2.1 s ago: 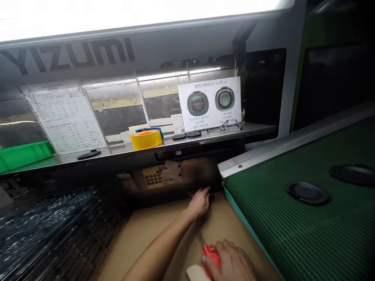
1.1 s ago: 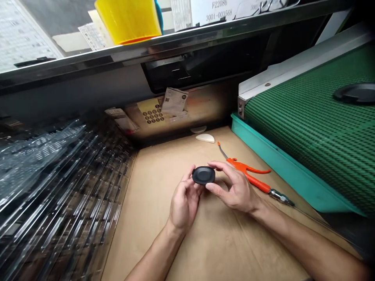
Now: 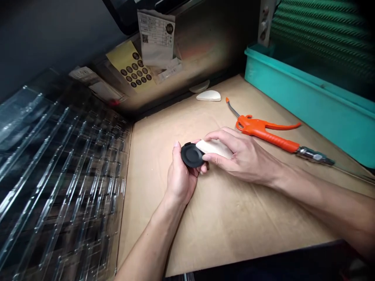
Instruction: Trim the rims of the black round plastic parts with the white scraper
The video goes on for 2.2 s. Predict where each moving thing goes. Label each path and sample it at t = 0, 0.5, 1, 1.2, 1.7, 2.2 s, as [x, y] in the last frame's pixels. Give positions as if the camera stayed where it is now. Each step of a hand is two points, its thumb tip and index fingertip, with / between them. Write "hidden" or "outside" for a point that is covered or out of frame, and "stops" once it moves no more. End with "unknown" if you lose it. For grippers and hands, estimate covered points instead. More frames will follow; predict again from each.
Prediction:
white scraper: [213, 148] [211, 156] [204, 171] [202, 164] [209, 168] [210, 167]
left hand: [178, 142]/[201, 145] [182, 142]/[203, 149] [169, 145]/[195, 143] [173, 146]/[201, 144] [174, 145]/[197, 144] [180, 145]/[200, 145]
right hand: [205, 156]/[204, 141] [205, 163]/[201, 152] [197, 176]/[194, 167] [197, 169]/[194, 159] [203, 171]/[197, 165] [205, 168]/[201, 165]

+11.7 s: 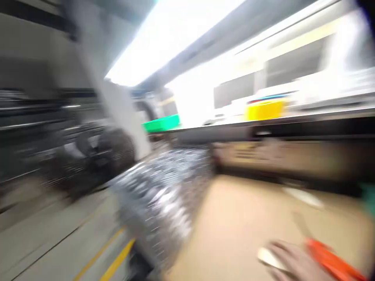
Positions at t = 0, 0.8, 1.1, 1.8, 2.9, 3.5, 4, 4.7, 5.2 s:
white scraper: hidden hidden hidden [300, 240] [318, 241] [301, 249] [302, 245] [293, 247] [296, 250]
black round plastic part: hidden outside [374, 222] [275, 229] [292, 237] [273, 230] [278, 238] [278, 240] [281, 244]

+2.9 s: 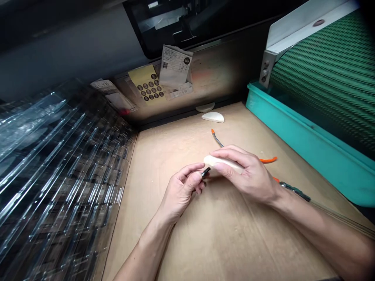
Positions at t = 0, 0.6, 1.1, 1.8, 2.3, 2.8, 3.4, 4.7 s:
white scraper: [223, 164] [212, 183] [213, 178] [207, 188] [209, 190] [213, 207] [222, 183] [216, 194]
black round plastic part: [205, 173] [189, 177] [195, 182] [195, 186] [198, 188] [198, 188] [202, 192] [197, 187]
left hand: [199, 170]/[205, 167] [173, 161]/[193, 166] [177, 163]/[203, 169] [180, 163]/[206, 173] [189, 163]/[206, 178] [194, 164]/[206, 177] [198, 166]/[210, 182] [184, 162]/[204, 176]
right hand: [215, 165]/[210, 157] [209, 188]/[202, 176] [209, 180]/[204, 175] [207, 191]/[199, 187] [211, 191]/[202, 189] [215, 208]/[208, 212] [219, 184]/[211, 183] [209, 198]/[207, 201]

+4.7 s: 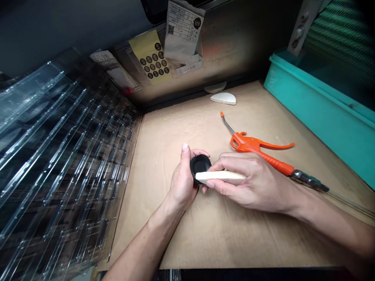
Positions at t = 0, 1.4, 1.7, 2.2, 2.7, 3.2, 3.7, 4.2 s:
white scraper: [220, 176] [226, 183] [231, 172] [227, 173] [227, 179] [228, 169] [219, 180] [217, 180]
black round plastic part: [200, 169] [206, 175] [208, 180] [204, 177] [205, 177] [206, 179] [201, 174] [201, 175]
left hand: [187, 142]/[208, 158] [199, 148]/[215, 165] [203, 151]/[216, 172] [199, 152]/[213, 169] [204, 152]/[215, 169] [202, 153]/[213, 171] [198, 151]/[210, 165] [199, 153]/[209, 167]
right hand: [213, 180]/[210, 183] [222, 187]/[221, 189] [224, 175]/[224, 174] [222, 172]/[220, 173] [224, 184]/[223, 187] [221, 172]/[220, 171] [212, 184]/[208, 186] [211, 183]/[207, 184]

